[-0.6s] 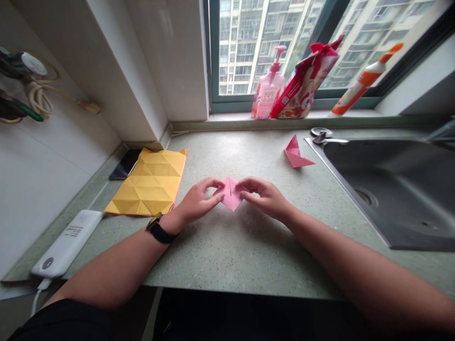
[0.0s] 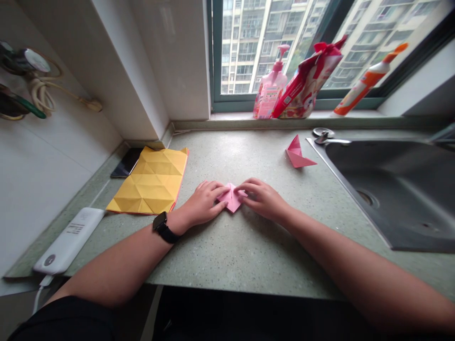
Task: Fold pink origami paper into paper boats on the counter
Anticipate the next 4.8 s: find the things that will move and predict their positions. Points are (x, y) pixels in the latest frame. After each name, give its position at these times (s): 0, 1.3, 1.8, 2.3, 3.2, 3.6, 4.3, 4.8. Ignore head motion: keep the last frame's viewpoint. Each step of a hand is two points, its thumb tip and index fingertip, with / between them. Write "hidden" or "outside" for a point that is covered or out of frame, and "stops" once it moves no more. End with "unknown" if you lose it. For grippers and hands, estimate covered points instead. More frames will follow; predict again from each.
left hand: (226, 202)/(233, 193) (226, 201)/(233, 192) (226, 208)/(228, 209) (224, 218)/(230, 214) (231, 203)/(230, 197) (230, 204)/(230, 183) (225, 200)/(224, 185) (228, 199)/(226, 179)
right hand: (240, 197)/(234, 195) (235, 200)/(229, 196) (236, 207)/(228, 206) (238, 212)/(230, 210) (234, 201)/(228, 197) (231, 202)/(227, 184) (237, 196)/(232, 186) (239, 193)/(233, 184)

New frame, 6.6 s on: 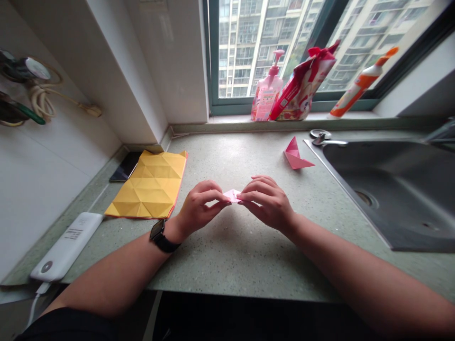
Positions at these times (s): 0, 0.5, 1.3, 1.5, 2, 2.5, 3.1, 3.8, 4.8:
pink origami paper boat: (233, 196) (239, 192) (241, 175) (238, 186) (231, 195) (234, 198) (232, 198) (229, 203) (230, 205)
left hand: (230, 203)/(228, 204) (223, 192)/(219, 193) (214, 183)/(210, 178) (228, 203)/(220, 181) (223, 203)/(226, 201) (224, 200)/(226, 204) (224, 200)/(226, 191) (224, 196)/(227, 197) (228, 202)/(229, 184)
right hand: (238, 202)/(237, 203) (253, 187)/(251, 189) (273, 167)/(272, 169) (265, 176)/(263, 179) (248, 197)/(247, 192) (237, 203)/(236, 196) (240, 198)/(235, 202) (234, 201)/(228, 192) (234, 206)/(228, 196)

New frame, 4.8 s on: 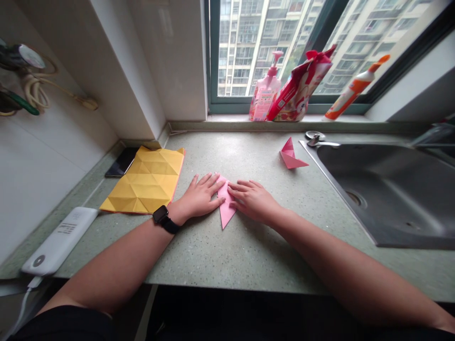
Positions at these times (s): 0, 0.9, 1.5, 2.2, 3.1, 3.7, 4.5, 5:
left hand: (224, 199)/(225, 182) (227, 206)/(225, 182) (227, 205)/(225, 181) (227, 207)/(226, 181) (222, 190)/(215, 170) (215, 188)/(222, 177) (224, 189)/(224, 194) (225, 188)/(226, 193)
right hand: (230, 204)/(225, 194) (236, 217)/(234, 219) (230, 234)/(226, 233) (234, 199)/(227, 193) (229, 196)/(226, 184) (231, 192)/(230, 179) (223, 202)/(224, 179) (224, 198)/(226, 175)

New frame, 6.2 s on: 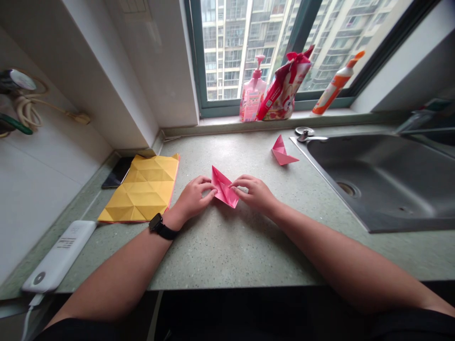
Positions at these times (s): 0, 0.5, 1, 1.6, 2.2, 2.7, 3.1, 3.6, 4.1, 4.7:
pink origami paper boat: (225, 189) (224, 189) (222, 190) (219, 188) (226, 196) (230, 186) (229, 188) (257, 155) (336, 133) (293, 138)
left hand: (216, 191)/(219, 192) (215, 192)/(220, 193) (215, 192)/(222, 190) (210, 188)/(214, 187) (219, 196)/(223, 194) (210, 184)/(211, 180) (222, 191)/(215, 203) (225, 182)/(223, 185) (259, 166)/(261, 154) (264, 160)/(272, 150)
right hand: (232, 188)/(228, 191) (234, 184)/(229, 191) (227, 198)/(221, 196) (227, 195)/(226, 191) (229, 198)/(228, 200) (237, 182)/(239, 188) (231, 187)/(232, 192) (263, 154)/(260, 162) (342, 126)/(335, 137) (297, 139)/(297, 141)

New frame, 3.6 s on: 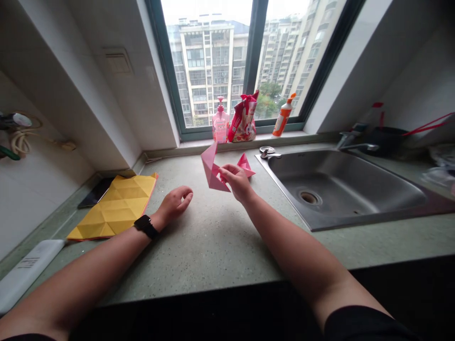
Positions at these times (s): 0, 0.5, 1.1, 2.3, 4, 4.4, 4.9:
pink origami paper boat: (215, 170) (277, 151) (253, 156) (250, 160) hidden (249, 160) (249, 161)
left hand: (192, 195)/(192, 198) (227, 180)/(229, 170) (233, 175)/(239, 166) stops
right hand: (218, 169)/(219, 176) (279, 146)/(278, 154) (256, 156)/(256, 159) (254, 159)/(254, 161) unknown

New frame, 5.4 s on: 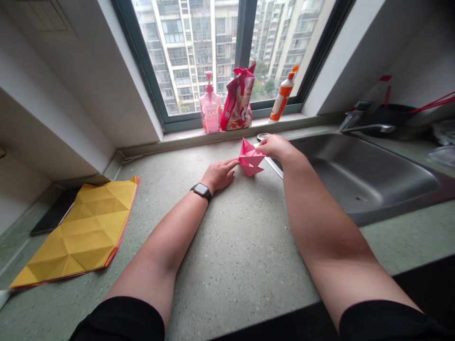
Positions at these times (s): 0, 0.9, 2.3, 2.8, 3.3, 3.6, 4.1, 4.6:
pink origami paper boat: (250, 154) (250, 161) (241, 163) stops
left hand: (231, 173)/(241, 163) (231, 173)/(238, 162) (210, 168)/(215, 161) (71, 205)/(80, 204) (110, 260)/(105, 250) (107, 266)/(98, 260) (105, 262)/(99, 259) (68, 242)/(71, 244)
right hand: (257, 154)/(258, 155) (252, 161)/(254, 162) (245, 144)/(247, 150) (190, 182)/(190, 186) (185, 206)/(182, 208) stops

